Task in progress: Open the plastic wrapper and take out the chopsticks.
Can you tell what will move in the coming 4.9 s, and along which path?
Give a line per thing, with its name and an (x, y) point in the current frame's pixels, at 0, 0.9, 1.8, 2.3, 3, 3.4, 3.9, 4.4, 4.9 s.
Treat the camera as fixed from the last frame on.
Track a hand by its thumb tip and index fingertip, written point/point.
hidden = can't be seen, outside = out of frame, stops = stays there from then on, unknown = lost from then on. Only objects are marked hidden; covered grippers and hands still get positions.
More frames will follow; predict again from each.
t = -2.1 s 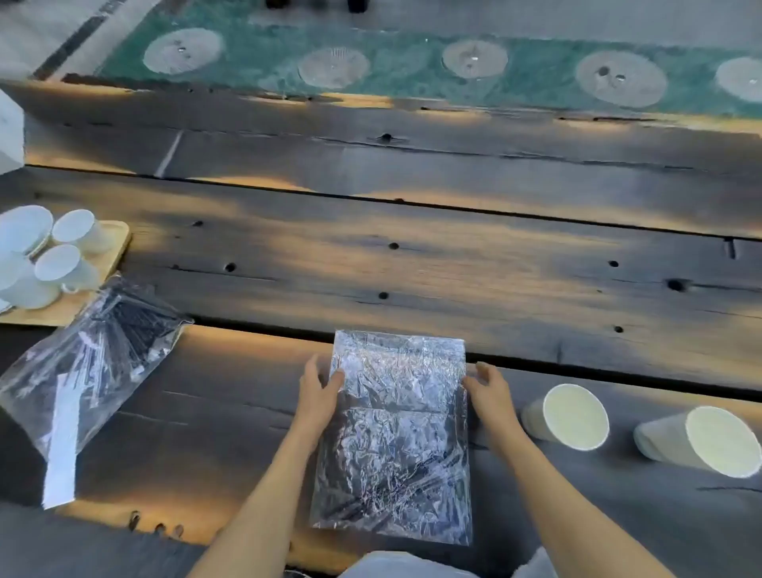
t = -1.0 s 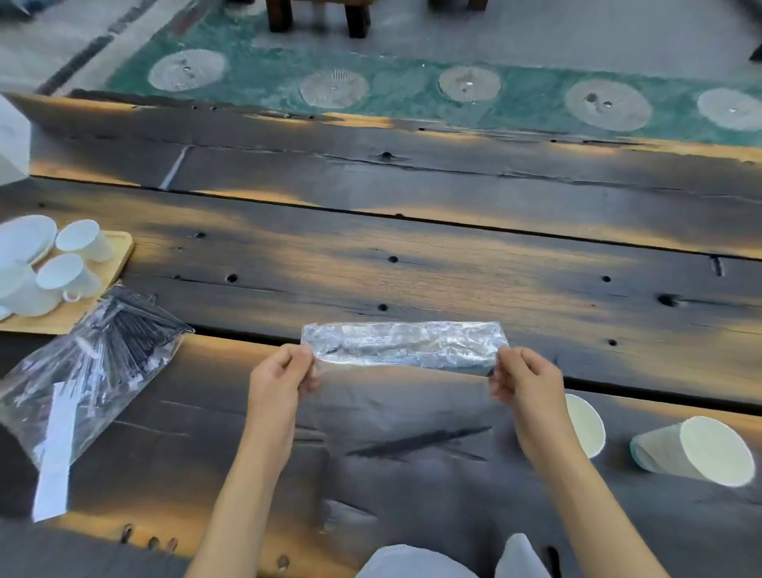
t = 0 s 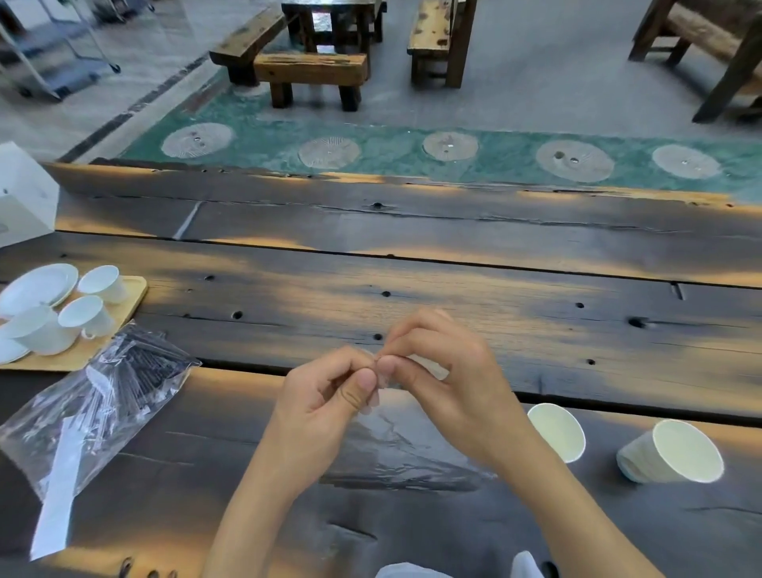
clear plastic wrapper: (402, 429) (405, 418) (408, 402) (413, 397) (401, 413) (389, 436) (415, 373) (398, 291) (417, 349)
bunch of black chopsticks: (399, 480) (394, 466) (459, 475) (473, 463) (478, 473) (480, 479) (482, 467) (417, 417) (335, 407)
left hand: (377, 367)/(382, 395) (352, 340)/(356, 362) (289, 328)/(299, 336) (292, 327)/(281, 306) (423, 339)/(414, 335) (407, 313)/(405, 335) (304, 309)/(285, 282) (379, 384)/(416, 386) (327, 385)/(322, 380)
right hand: (380, 356)/(381, 367) (509, 340)/(504, 312) (488, 337)/(484, 366) (496, 333)/(496, 367) (474, 347)/(490, 385) (470, 358)/(465, 388) (520, 298)/(494, 302) (511, 267)/(484, 249) (591, 297)/(593, 248)

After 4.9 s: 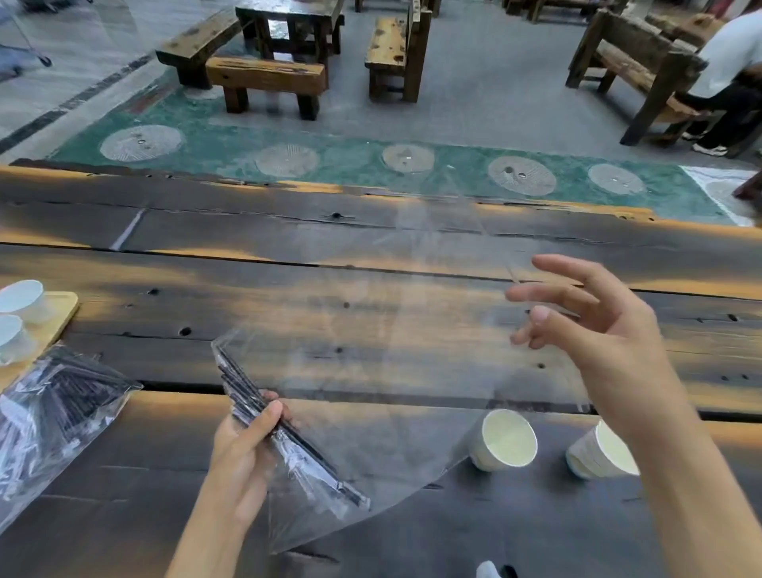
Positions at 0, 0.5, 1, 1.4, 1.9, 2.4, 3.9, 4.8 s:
clear plastic wrapper: (375, 364) (341, 403) (352, 406) (384, 429) (391, 450) (431, 472) (403, 507) (441, 469)
bunch of black chopsticks: (289, 429) (267, 438) (277, 443) (281, 441) (287, 450) (325, 445) (331, 466) (395, 415)
bunch of clear-sleeved chopsticks: (298, 447) (274, 455) (282, 459) (284, 460) (286, 466) (324, 477) (329, 492) (393, 428)
left hand: (281, 406)/(276, 400) (265, 418)/(258, 408) (279, 417)/(268, 410) (290, 419)/(278, 409) (302, 427)/(289, 409) (342, 424)/(334, 420) (319, 443)/(320, 432) (321, 429)/(323, 439)
right hand: (535, 311)/(535, 264) (455, 331)/(445, 330) (466, 361)/(465, 361) (491, 376)/(437, 396) (443, 440)/(398, 414) (415, 481)/(351, 422) (337, 444)/(329, 429) (373, 398)/(372, 415)

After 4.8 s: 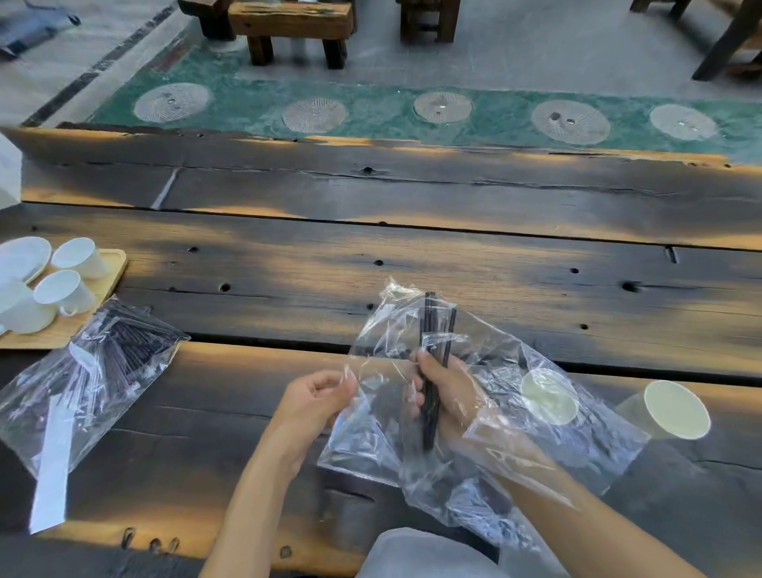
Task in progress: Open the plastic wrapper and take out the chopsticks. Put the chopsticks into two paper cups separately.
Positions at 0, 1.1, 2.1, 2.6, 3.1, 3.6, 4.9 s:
clear plastic wrapper: (476, 423) (318, 349) (284, 360) stops
bunch of black chopsticks: (433, 369) (470, 336) (415, 404) (415, 404) (406, 400) (392, 406) (428, 394)
bunch of clear-sleeved chopsticks: (431, 381) (470, 345) (440, 413) stops
left hand: (360, 380)/(361, 389) (283, 405)/(286, 406) (370, 437)/(373, 437) (398, 410)/(384, 404) (391, 413)/(385, 414) (387, 415)/(384, 416) (430, 392)/(436, 407)
right hand: (411, 352)/(410, 368) (452, 317)/(449, 319) (461, 425)/(450, 417) (459, 428)/(444, 422) (423, 397)/(428, 389) (431, 394)/(432, 397) (429, 378)/(422, 382)

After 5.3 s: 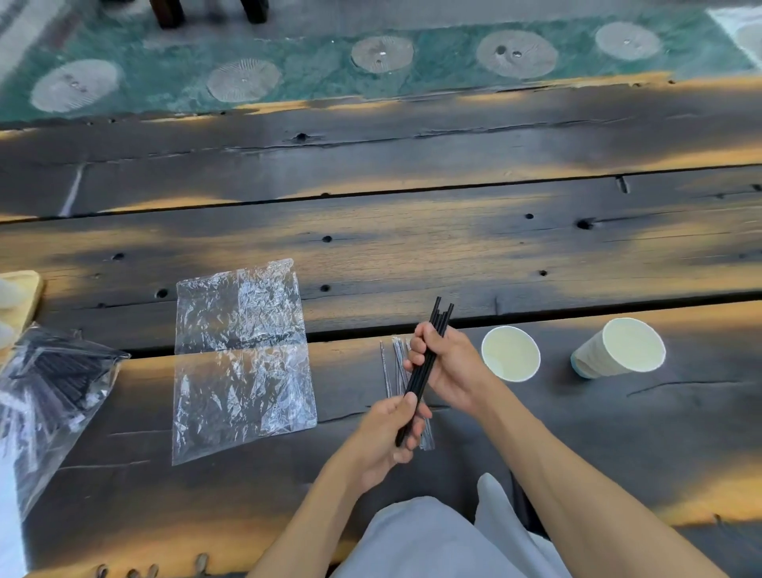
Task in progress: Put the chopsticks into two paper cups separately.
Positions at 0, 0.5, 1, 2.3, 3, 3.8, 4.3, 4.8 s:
bunch of black chopsticks: (423, 371) (467, 370) (575, 334) (523, 347) stops
bunch of clear-sleeved chopsticks: (405, 391) (405, 391) (405, 391) (407, 401) (492, 400) (728, 335) (647, 344) (636, 331)
left hand: (414, 395)/(426, 416) (451, 403)/(461, 427) (400, 394)/(411, 398) (398, 393)/(409, 391) (468, 414)/(475, 438) (522, 437)/(467, 388) (520, 434)/(467, 389) (411, 415)/(372, 392)
right hand: (421, 324)/(417, 335) (468, 346)/(469, 358) (594, 317)/(591, 327) (401, 379)/(401, 389) (489, 390)/(489, 406) (751, 324)/(728, 329) (682, 333)/(679, 338) (567, 345)/(556, 336)

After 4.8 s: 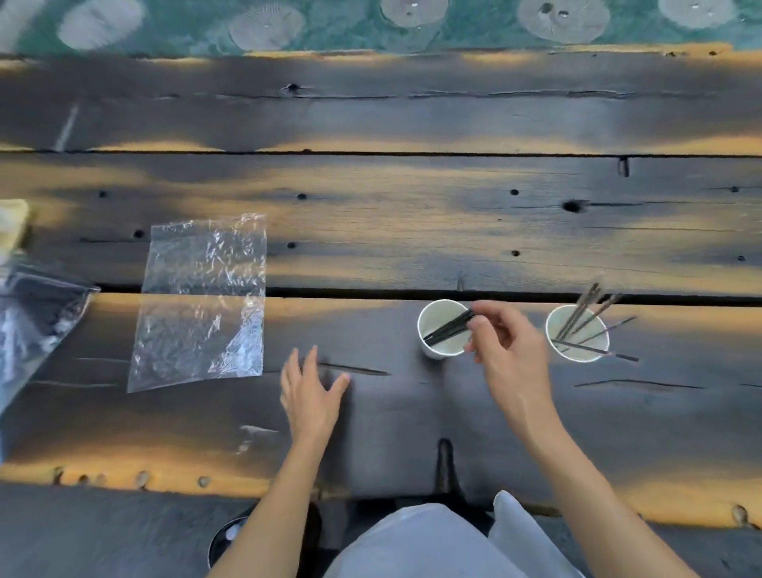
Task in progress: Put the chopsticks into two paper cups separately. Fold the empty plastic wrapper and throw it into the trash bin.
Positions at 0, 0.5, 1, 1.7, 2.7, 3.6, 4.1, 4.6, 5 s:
clear plastic wrapper: (202, 301) (217, 304) (280, 314) (286, 307) (291, 304) (282, 314) (281, 346) (286, 350) (286, 350)
bunch of black chopsticks: (452, 328) (449, 312) stops
left hand: (345, 376)/(313, 350) (276, 397)/(247, 358) (328, 416)/(319, 375) (244, 399)/(236, 377) (226, 296)/(227, 290) (216, 307)/(216, 301) (213, 342)/(211, 329) (209, 362)/(207, 352) (201, 365)/(201, 355)
right hand: (479, 321)/(467, 311) (337, 369)/(332, 364) (357, 367)/(366, 367) (362, 360)/(367, 356) (339, 260)/(338, 259) (327, 257)/(320, 257) (352, 320)/(329, 315) (359, 341)/(340, 332) (371, 339)/(349, 335)

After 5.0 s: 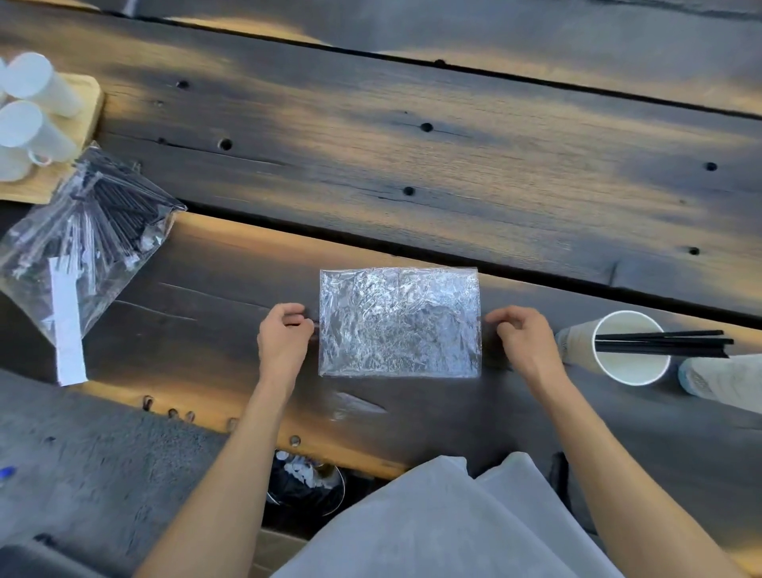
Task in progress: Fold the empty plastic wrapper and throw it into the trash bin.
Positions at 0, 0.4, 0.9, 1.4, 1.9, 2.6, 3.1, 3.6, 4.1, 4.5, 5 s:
clear plastic wrapper: (400, 323) (399, 323) (399, 322) (417, 325) (431, 334) (421, 314) (424, 318) (426, 323) (427, 356) stops
left hand: (305, 322)/(304, 310) (366, 367)/(377, 368) (363, 325)/(371, 322) (383, 278)/(388, 280) (387, 287)/(395, 286) (368, 312)/(375, 307) (372, 308)/(373, 306) (373, 310)/(374, 312) (366, 321)/(370, 320) (373, 333)/(368, 319) (375, 354)/(384, 342)
right hand: (505, 331)/(482, 323) (414, 364)/(405, 376) (477, 334)/(462, 335) (459, 335)/(449, 331) (494, 321)/(479, 311) (467, 303)/(464, 302) (466, 303)/(460, 310) (472, 306)/(466, 310) (482, 321)/(472, 327) (484, 333)/(470, 328) (453, 357)/(440, 351)

